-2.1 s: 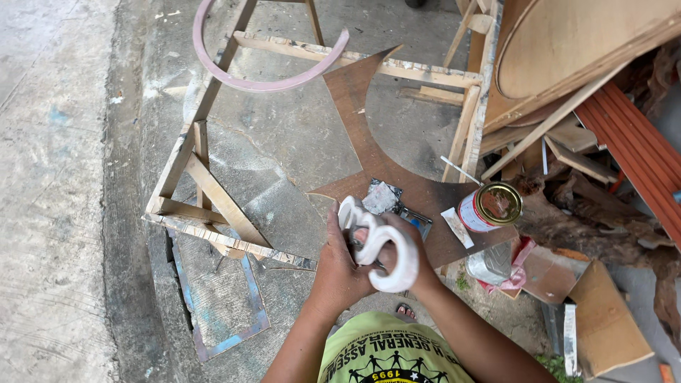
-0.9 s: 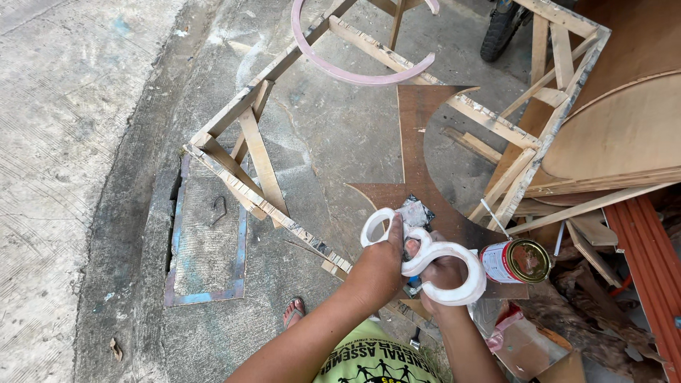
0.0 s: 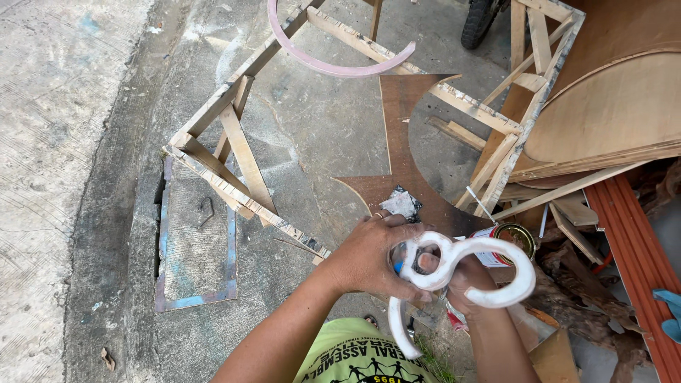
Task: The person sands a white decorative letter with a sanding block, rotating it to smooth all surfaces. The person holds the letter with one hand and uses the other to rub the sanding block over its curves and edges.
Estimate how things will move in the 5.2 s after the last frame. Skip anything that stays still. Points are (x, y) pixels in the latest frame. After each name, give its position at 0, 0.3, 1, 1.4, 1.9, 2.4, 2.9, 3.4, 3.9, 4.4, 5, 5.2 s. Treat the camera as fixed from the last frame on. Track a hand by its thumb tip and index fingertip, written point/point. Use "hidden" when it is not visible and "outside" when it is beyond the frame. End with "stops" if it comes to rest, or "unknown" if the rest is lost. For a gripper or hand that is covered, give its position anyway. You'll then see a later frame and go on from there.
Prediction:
white curly decorative letter: (447, 266) (438, 268) (431, 252) (426, 256) (426, 245) (422, 244) (424, 250) (428, 263) (432, 263) (439, 258) (444, 258) (442, 251)
folded gray sandpaper: (427, 259) (420, 259) (413, 243) (407, 248) (408, 237) (408, 241) (409, 246) (409, 252) (414, 252) (423, 245) (427, 245) (424, 234)
left hand: (427, 304)/(432, 232) (422, 306)/(427, 235) (423, 283)/(420, 211) (415, 285)/(418, 213) (417, 269)/(414, 201) (416, 273)/(415, 204) (418, 280)/(420, 210) (421, 294)/(422, 223) (423, 294)/(426, 227) (428, 293)/(429, 237) (435, 295)/(424, 235) (433, 277)/(420, 247)
right hand: (414, 234)/(421, 243) (419, 244)/(425, 251) (419, 245)/(424, 252) (419, 245)/(424, 252) (418, 246)/(422, 254) (419, 247)/(423, 255) (407, 245)/(411, 255) (399, 252)/(405, 260) (403, 259)/(406, 260) (414, 248)/(417, 249) (426, 242)/(431, 243) (416, 240)/(421, 241)

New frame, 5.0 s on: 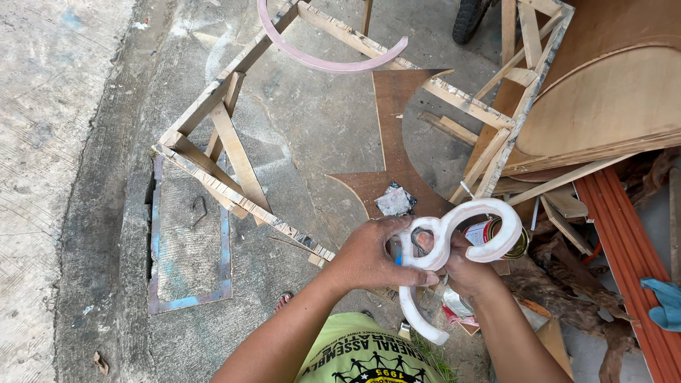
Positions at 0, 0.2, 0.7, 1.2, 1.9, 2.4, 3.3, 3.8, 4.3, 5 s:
white curly decorative letter: (441, 251) (439, 244) (430, 241) (429, 235) (425, 230) (437, 246) (425, 232) (416, 229) (414, 231) (410, 226)
folded gray sandpaper: (422, 239) (420, 228) (414, 230) (412, 227) (408, 224) (417, 238) (406, 225) (400, 227) (397, 230) (393, 221)
left hand: (432, 289)/(420, 229) (430, 271)/(417, 241) (429, 268)/(414, 240) (431, 254)/(419, 237) (429, 244)/(408, 239) (433, 269)/(417, 248) (427, 248)/(409, 237) (420, 239)/(403, 247) (416, 247)/(397, 252) (416, 240)/(394, 250)
right hand: (422, 236)/(427, 237) (412, 234)/(417, 235) (410, 224)/(423, 234) (406, 241)/(421, 238) (410, 229)/(412, 228) (414, 247)/(412, 245) (401, 222)/(406, 230) (398, 236)/(402, 237) (392, 239)/(414, 230) (391, 223)/(389, 227)

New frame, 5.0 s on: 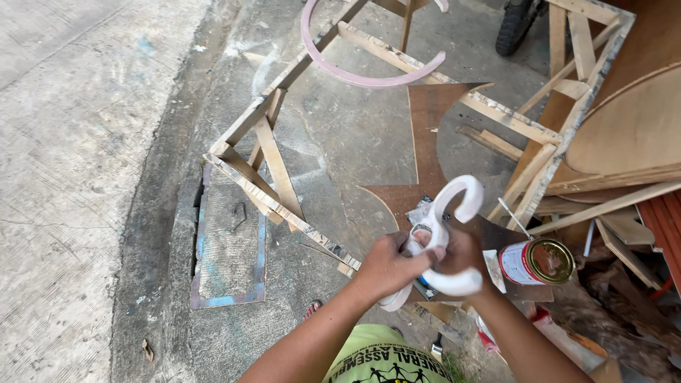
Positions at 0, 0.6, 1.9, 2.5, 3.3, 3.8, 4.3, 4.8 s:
white curly decorative letter: (437, 239) (341, 239) (371, 225) (379, 225) (342, 238) (344, 222) (359, 225) (364, 226)
folded gray sandpaper: (421, 234) (333, 229) (355, 217) (360, 221) hidden hidden (342, 224) (348, 224)
left hand: (443, 254)/(421, 263) (346, 251)/(339, 265) (374, 242)/(364, 244) (384, 242)/(371, 248) (349, 245)/(349, 256) (344, 222)/(345, 245) (369, 243)/(350, 241) (372, 240)/(346, 247)
right hand: (420, 236)/(418, 240) (333, 231)/(343, 234) (354, 222)/(355, 220) (360, 232)/(361, 226) (328, 250)/(328, 239) (343, 215)/(355, 221) (337, 228)/(344, 238) (338, 225)/(347, 233)

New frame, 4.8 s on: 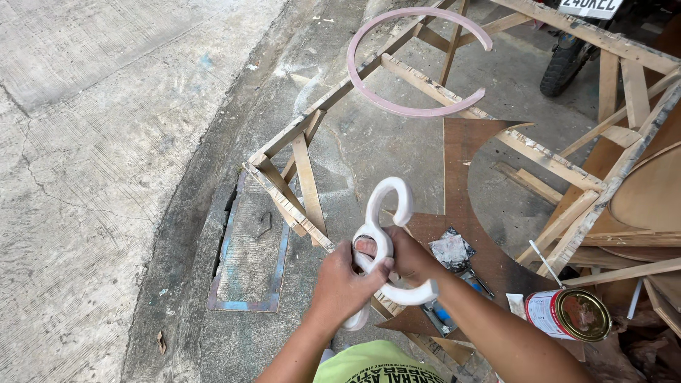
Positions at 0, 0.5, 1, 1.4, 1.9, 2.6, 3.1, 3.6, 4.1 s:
white curly decorative letter: (381, 249) (368, 249) (355, 264) (341, 253) (344, 213) (377, 243) (409, 240) (429, 247) (453, 266)
folded gray sandpaper: (366, 246) (370, 251) (373, 255) (407, 252) (419, 274) (384, 261) (419, 261) (431, 279) (442, 284)
left hand: (387, 264)/(361, 267) (370, 245)/(367, 268) (357, 245)/(373, 280) (336, 234)/(368, 257) (334, 241)/(321, 234) (357, 263)/(349, 260) (390, 272)/(381, 262) (406, 275)/(398, 264) (430, 288)/(424, 275)
right hand: (356, 245)/(364, 254) (358, 249)/(368, 251) (368, 252)/(379, 252) (404, 250)/(403, 269) (426, 257)/(424, 263) (375, 254)/(371, 256) (407, 255)/(420, 255) (436, 284)/(437, 274) (445, 290)/(440, 276)

